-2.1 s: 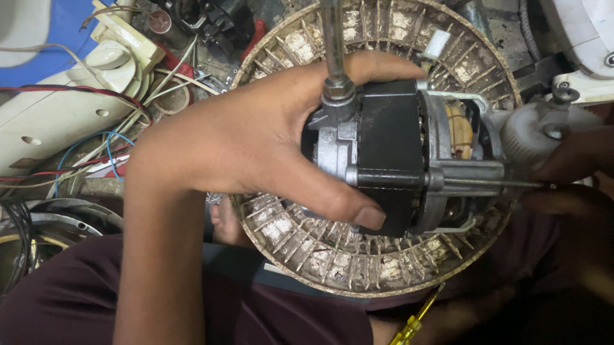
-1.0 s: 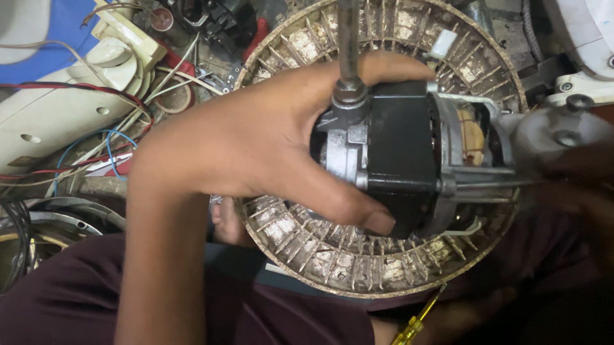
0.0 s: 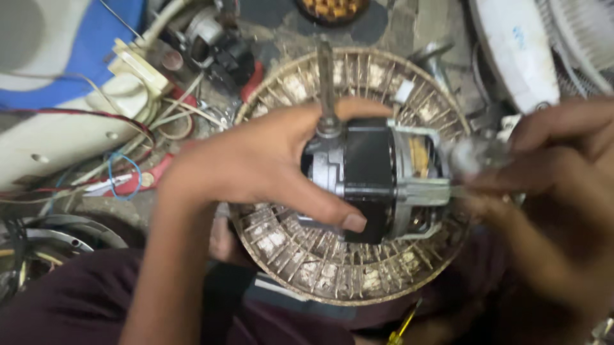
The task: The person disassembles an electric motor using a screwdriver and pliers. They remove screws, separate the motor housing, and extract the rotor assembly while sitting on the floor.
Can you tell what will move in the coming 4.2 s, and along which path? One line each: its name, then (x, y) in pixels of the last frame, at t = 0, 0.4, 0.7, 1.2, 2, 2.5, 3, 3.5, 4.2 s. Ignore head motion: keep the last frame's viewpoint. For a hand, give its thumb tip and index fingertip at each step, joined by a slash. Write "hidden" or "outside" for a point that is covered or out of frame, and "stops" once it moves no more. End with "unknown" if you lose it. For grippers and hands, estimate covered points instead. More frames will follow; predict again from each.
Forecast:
electric fan motor with white gearbox: (384, 179) (373, 170) (369, 170) (378, 172) (366, 155) (416, 209) (389, 197) (405, 263) (395, 230)
yellow screwdriver: (402, 329) (402, 329) (402, 329) (402, 329) (402, 329) (402, 329) outside outside (558, 286)
long thin motor screw: (449, 191) (430, 164) (437, 165) (429, 166) hidden hidden hidden hidden hidden
left hand: (352, 226)/(390, 115) (346, 204)/(377, 104) (344, 201)/(378, 108) (348, 202)/(378, 104) (338, 177)/(367, 85) (374, 275)/(411, 144) (377, 253)/(364, 135) (355, 308)/(412, 211) (381, 204)/(372, 161)
right hand: (476, 198)/(496, 183) (447, 162)/(459, 156) (461, 176)/(473, 173) (459, 177)/(471, 150) (482, 156)/(498, 149) (532, 189)/(549, 169) (383, 343)/(368, 330) (570, 304)/(574, 273) (534, 270)/(517, 227)

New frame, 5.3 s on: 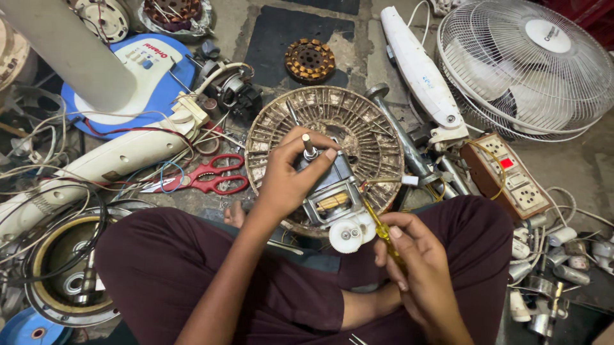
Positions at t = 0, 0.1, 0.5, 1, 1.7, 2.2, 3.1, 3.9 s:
electric fan motor with white gearbox: (331, 192) (331, 191) (345, 183) (345, 187) (346, 184) (351, 183) (351, 183) (352, 173)
yellow screwdriver: (382, 233) (382, 231) (391, 194) (405, 207) (401, 201) (394, 189) (409, 194) (422, 193)
left hand: (332, 155)/(332, 149) (331, 156)/(332, 150) (333, 151)/(335, 144) (336, 150)/(335, 141) (331, 150)/(330, 141) (335, 148)/(333, 138) (337, 150)/(334, 141) (321, 135)/(295, 77)
right hand: (396, 232)/(380, 226) (395, 228)/(383, 234) (392, 211)/(408, 211) (407, 217)/(409, 211) (396, 207)/(408, 199) (404, 196)/(401, 214) (421, 187)/(410, 201) (408, 197)/(418, 190)

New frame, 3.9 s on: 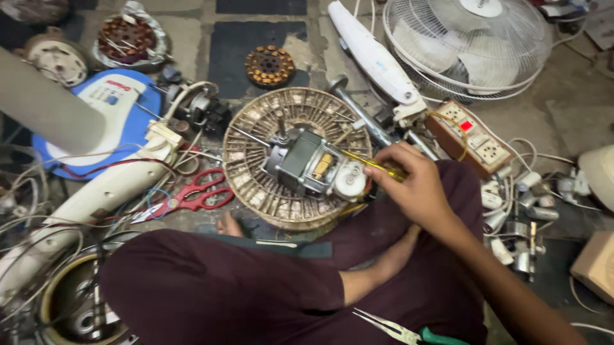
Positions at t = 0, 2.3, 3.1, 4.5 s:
electric fan motor with white gearbox: (315, 164) hidden (304, 157) (314, 154)
yellow screwdriver: (377, 166) (350, 148) (370, 158) (370, 149)
right hand: (369, 174)/(376, 165) (348, 156)/(354, 173) (364, 162)/(370, 159) (379, 150)/(377, 149)

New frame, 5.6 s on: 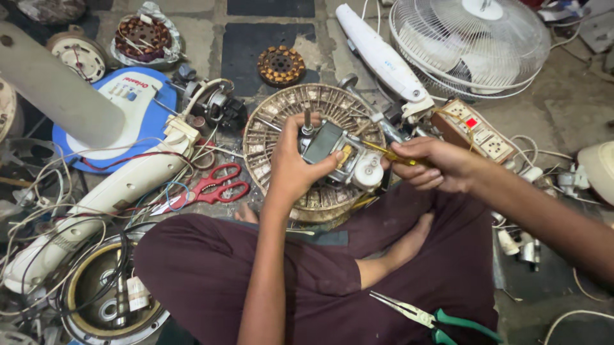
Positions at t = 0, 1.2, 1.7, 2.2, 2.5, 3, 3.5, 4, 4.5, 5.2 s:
yellow screwdriver: (389, 153) (384, 145) (375, 146) (385, 152) (381, 146) (378, 144) (385, 147) (387, 155) (380, 140) (377, 133)
left hand: (340, 155)/(313, 121) (338, 150)/(304, 125) (334, 154)/(311, 125) (333, 150)/(312, 120) (331, 146)/(309, 112) (332, 148)/(311, 115) (333, 151)/(312, 113) (329, 151)/(283, 119) (352, 113)/(345, 120) (313, 109)/(326, 108)
right hand: (398, 147)/(400, 163) (388, 154)/(395, 145) (382, 150)/(390, 158) (384, 143)/(387, 161) (382, 152)/(385, 148) (389, 151)/(392, 147) (389, 152)/(390, 152) (391, 149)/(386, 168) (383, 150)/(389, 140) (372, 138)/(368, 120)

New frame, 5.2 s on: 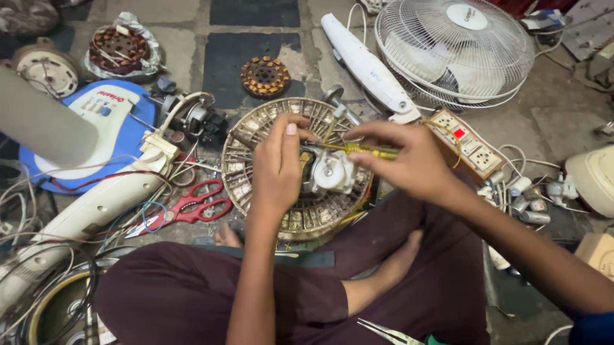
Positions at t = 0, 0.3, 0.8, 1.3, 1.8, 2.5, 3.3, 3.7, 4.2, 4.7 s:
electric fan motor with white gearbox: (315, 168) (312, 165) (297, 166) stops
yellow screwdriver: (360, 149) (346, 144) (365, 146) (380, 144) (379, 138) (372, 132) (358, 141) (366, 142) (367, 136) (365, 131)
left hand: (290, 125)/(305, 123) (296, 120)/(306, 117) (340, 149)/(343, 140) (358, 144)/(368, 139) (356, 143)/(361, 137) (350, 130)/(358, 132) (348, 132)/(355, 133) (346, 141)/(352, 125) (346, 144)/(356, 123) (347, 146)/(359, 135)
right hand: (354, 154)/(350, 135) (361, 149)/(362, 137) (363, 146)/(370, 131) (437, 103)/(410, 103) (386, 132)/(385, 141) (367, 136)/(364, 126) (359, 149)/(354, 130) (376, 122)/(384, 121) (358, 145)/(371, 116) (374, 129)/(377, 122)

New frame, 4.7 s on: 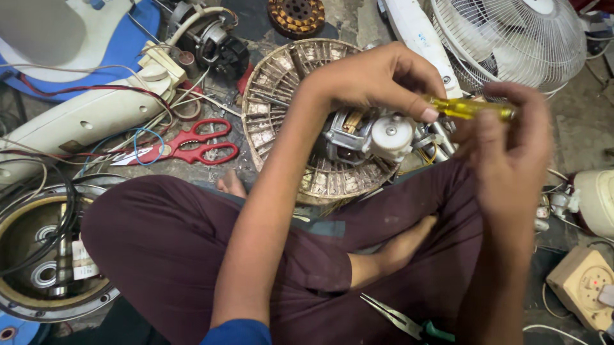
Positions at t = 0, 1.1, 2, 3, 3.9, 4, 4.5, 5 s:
electric fan motor with white gearbox: (355, 130) (355, 130) (355, 130) (355, 130) (355, 130) (355, 130) (381, 123) (363, 123)
yellow screwdriver: (460, 109) hidden outside outside (383, 293) (383, 276) (413, 287) (413, 287)
left hand: (430, 122)/(443, 112) (443, 28)/(453, 20) outside outside (344, 215)/(328, 211) (299, 171)/(271, 154) (346, 159)/(343, 80) (322, 161)/(303, 98)
right hand: (484, 109)/(482, 101) (444, 109)/(462, 72) (382, 99)/(383, 102) (418, 123)/(418, 120) (394, 290)/(386, 284) (393, 279)/(388, 272) (415, 215)/(447, 165) (391, 133)/(393, 91)

